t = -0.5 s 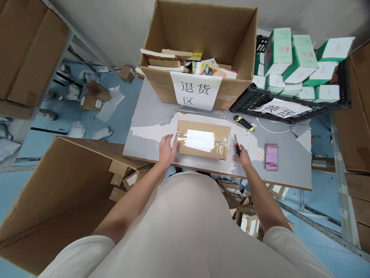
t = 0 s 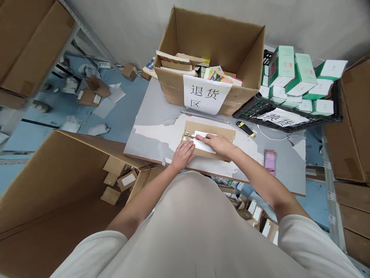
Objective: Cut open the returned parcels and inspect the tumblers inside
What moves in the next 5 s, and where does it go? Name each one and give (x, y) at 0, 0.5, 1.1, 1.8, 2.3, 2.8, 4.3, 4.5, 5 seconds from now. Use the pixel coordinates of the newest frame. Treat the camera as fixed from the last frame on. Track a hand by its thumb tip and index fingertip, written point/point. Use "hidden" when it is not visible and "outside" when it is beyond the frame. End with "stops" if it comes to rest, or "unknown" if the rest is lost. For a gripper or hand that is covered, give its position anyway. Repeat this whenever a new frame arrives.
red and black utility knife: (203, 137) (200, 135) (237, 144) (245, 159) (243, 163) (247, 168) (222, 169) (235, 158) (240, 152)
left hand: (195, 155)/(196, 146) (195, 154)/(196, 146) (194, 153)/(195, 145) (212, 161)/(210, 134) (213, 157)/(209, 131) (212, 157)/(209, 132) (204, 113)/(207, 110) (188, 122)/(190, 119) (191, 143)/(195, 126)
right hand: (209, 143)/(196, 137) (207, 140)/(192, 136) (241, 146)/(225, 143) (244, 161)/(243, 148) (243, 166)/(238, 152) (247, 171)/(241, 156) (221, 167)/(221, 167) (232, 155)/(234, 155) (237, 151)/(244, 144)

